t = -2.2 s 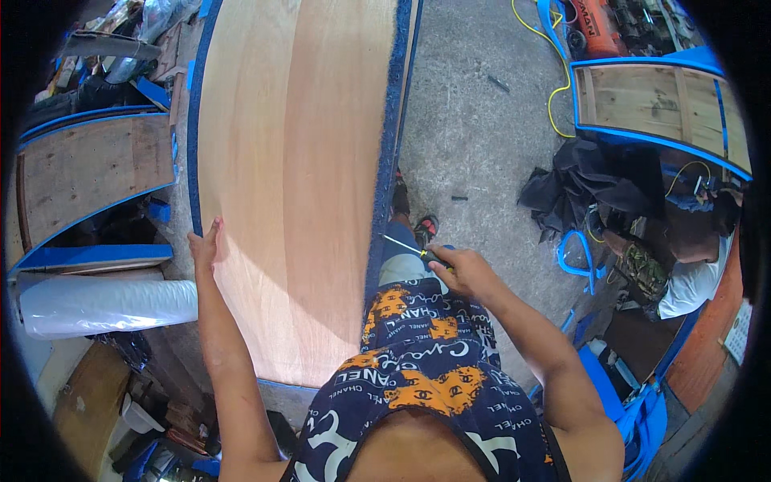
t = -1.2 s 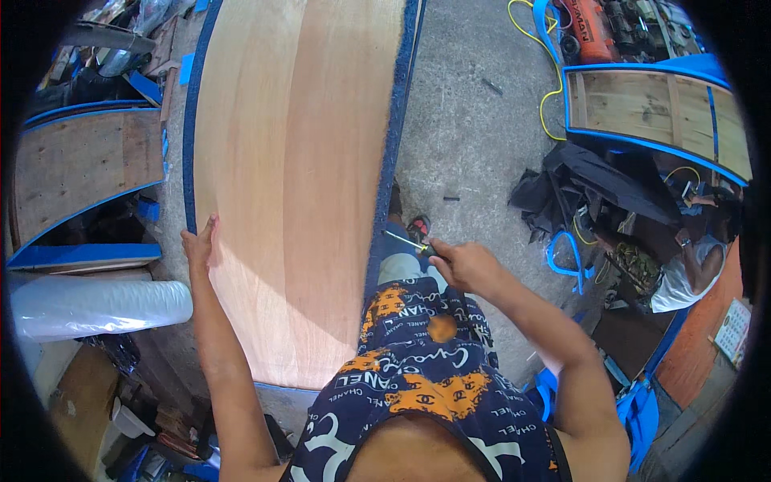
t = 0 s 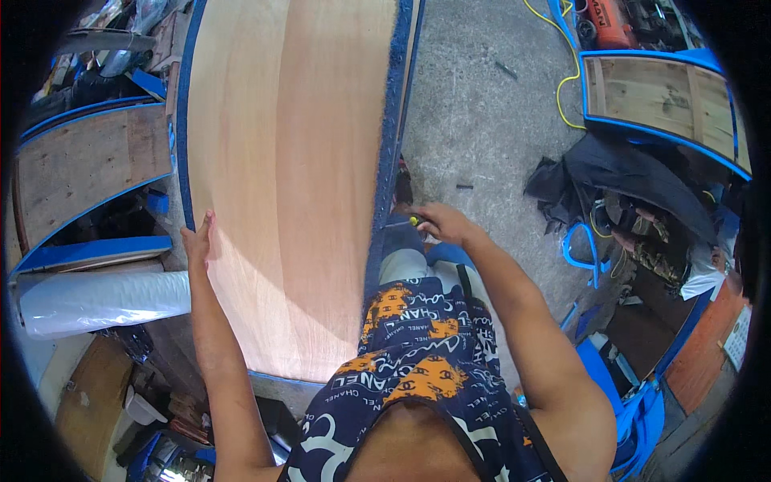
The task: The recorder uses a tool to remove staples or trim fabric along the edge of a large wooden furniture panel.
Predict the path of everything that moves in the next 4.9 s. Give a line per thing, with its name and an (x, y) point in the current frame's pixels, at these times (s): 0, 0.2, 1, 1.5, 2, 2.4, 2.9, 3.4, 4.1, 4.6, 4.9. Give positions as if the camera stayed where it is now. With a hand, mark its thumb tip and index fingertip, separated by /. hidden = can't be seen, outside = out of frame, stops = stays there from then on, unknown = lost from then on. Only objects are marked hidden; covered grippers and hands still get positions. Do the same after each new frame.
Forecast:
black and yellow screwdriver: (413, 222) (424, 238) (440, 260) (422, 258) (416, 247) (412, 251) (420, 248) (405, 234) (419, 264) stops
left hand: (212, 213)/(185, 227) (212, 211)/(186, 225) (375, 229)/(365, 228) (238, 224)/(208, 225) (227, 229)/(191, 240) (231, 230)/(194, 241) (223, 229)/(188, 238) (218, 229)/(183, 240) (221, 227)/(186, 236) stops
right hand: (418, 230)/(410, 212) (430, 251)/(430, 229) (452, 277)/(451, 254) (435, 274)/(426, 249) (435, 262)/(426, 242) (427, 272)/(427, 258) (431, 260)/(424, 245) (412, 244)/(404, 226) (436, 282)/(425, 259) stops

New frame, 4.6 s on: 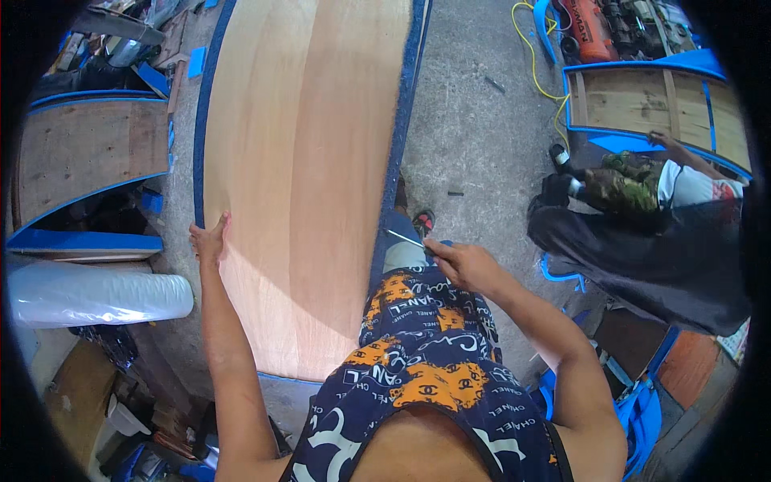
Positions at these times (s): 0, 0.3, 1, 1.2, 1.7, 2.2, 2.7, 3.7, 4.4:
black and yellow screwdriver: (425, 247) (424, 246) (420, 235) (421, 238) (423, 242) (427, 245) (421, 252) (423, 244) (424, 266)
right hand: (440, 262)/(430, 243) (441, 262)/(430, 241) (434, 251)/(420, 232) (437, 251)/(430, 239) (434, 250)/(427, 238) (441, 258)/(427, 238) (437, 269)/(423, 247) (432, 255)/(422, 239) (436, 279)/(425, 260)

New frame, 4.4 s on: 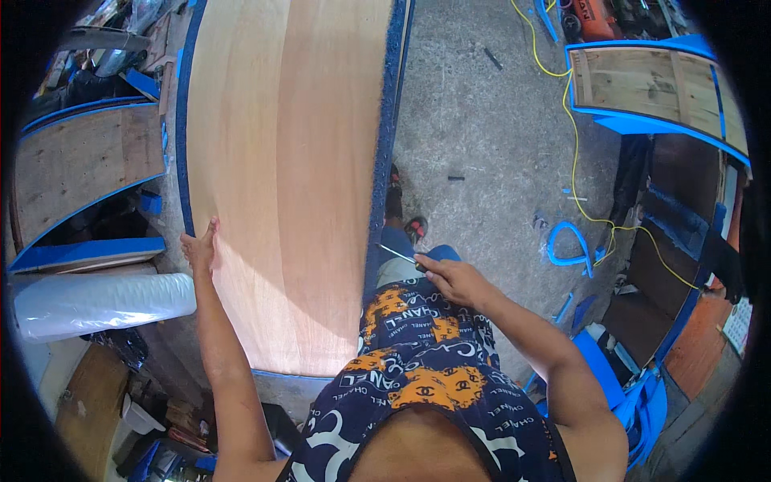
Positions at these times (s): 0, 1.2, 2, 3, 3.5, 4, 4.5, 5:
black and yellow screwdriver: (417, 263) (408, 246) (414, 267) (410, 268) (409, 270) (415, 259) (405, 247) (409, 278)
right hand: (430, 276)/(418, 256) (423, 263)/(410, 248) (427, 281)/(421, 256) (423, 283)/(414, 262) (418, 283)/(412, 265) (422, 268)/(415, 252) (410, 255)/(399, 242) (427, 295)/(412, 274)

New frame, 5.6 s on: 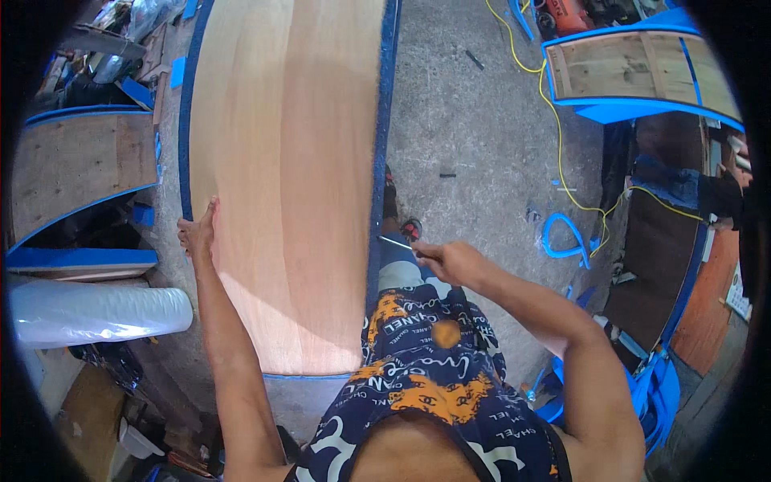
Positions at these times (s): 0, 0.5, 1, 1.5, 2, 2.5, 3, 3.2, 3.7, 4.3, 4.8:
black and yellow screwdriver: (413, 249) (409, 250) (396, 244) (411, 262) (410, 252) (414, 256) (390, 248) (409, 253) (415, 274) (414, 266) (415, 259)
right hand: (425, 266)/(413, 251) (415, 260)/(406, 244) (398, 254)/(392, 235) (427, 277)/(414, 254) (425, 263)/(414, 247) (418, 265)/(411, 249) (392, 256)/(384, 241) (412, 263)/(406, 246) (427, 290)/(420, 269) (421, 278)/(416, 263) (421, 266)/(415, 254)

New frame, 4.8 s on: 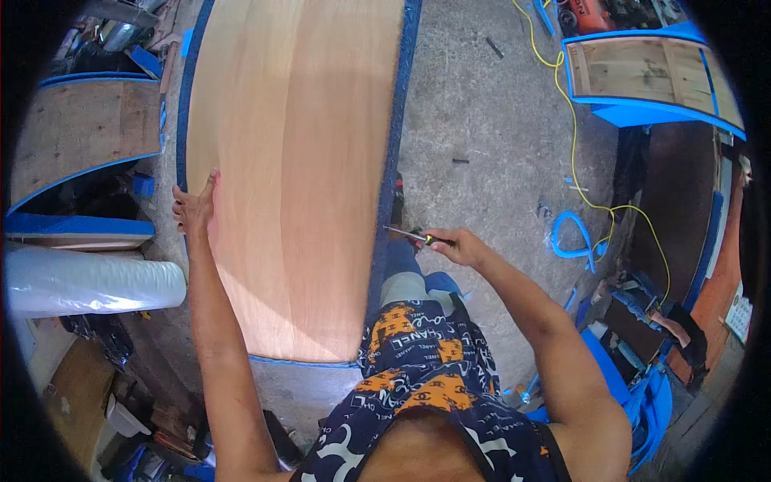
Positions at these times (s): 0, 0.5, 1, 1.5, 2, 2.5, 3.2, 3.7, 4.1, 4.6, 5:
black and yellow screwdriver: (425, 239) (398, 235) (420, 267) (423, 261) (425, 255) (424, 246) (424, 262) (423, 280) stops
left hand: (216, 173)/(171, 189) (213, 173)/(168, 188) (215, 168)/(171, 185) (218, 166)/(173, 183) (219, 169)/(173, 185) (215, 172)/(169, 188) (217, 211)/(174, 221) stops
right hand: (431, 247)/(425, 234) (404, 228)/(404, 238) (434, 283)/(427, 260) (439, 278)/(429, 255) (436, 260)/(426, 243) (439, 261)/(428, 245) (429, 278)/(426, 255) (434, 294)/(426, 271) stops

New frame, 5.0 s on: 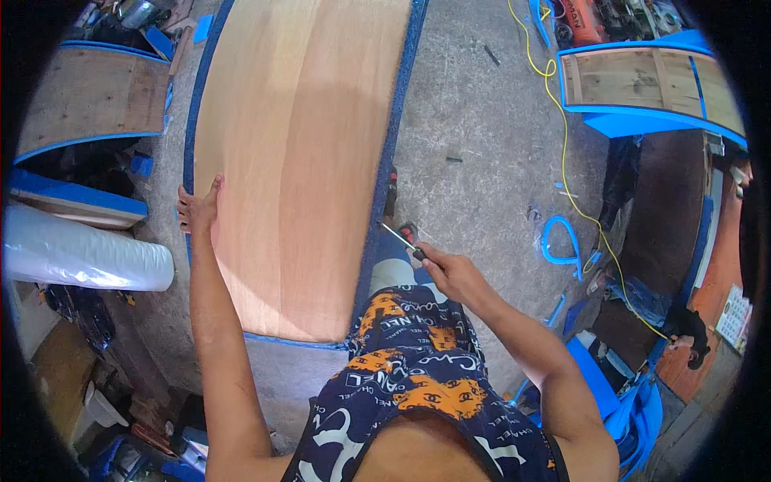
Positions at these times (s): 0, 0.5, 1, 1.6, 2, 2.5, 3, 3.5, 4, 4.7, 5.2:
black and yellow screwdriver: (414, 249) (418, 241) (408, 236) (410, 242) (415, 248) (412, 243) (416, 241) (402, 242) (416, 268) (410, 254) (411, 257)
right hand: (427, 262)/(422, 242) (422, 251)/(418, 238) (415, 245)/(411, 235) (421, 252)/(418, 236) (429, 264)/(420, 240) (429, 260)/(421, 239) (422, 251)/(414, 235) (408, 248)/(408, 240) (429, 284)/(421, 262) (426, 273)/(416, 251) (418, 267)/(410, 253)

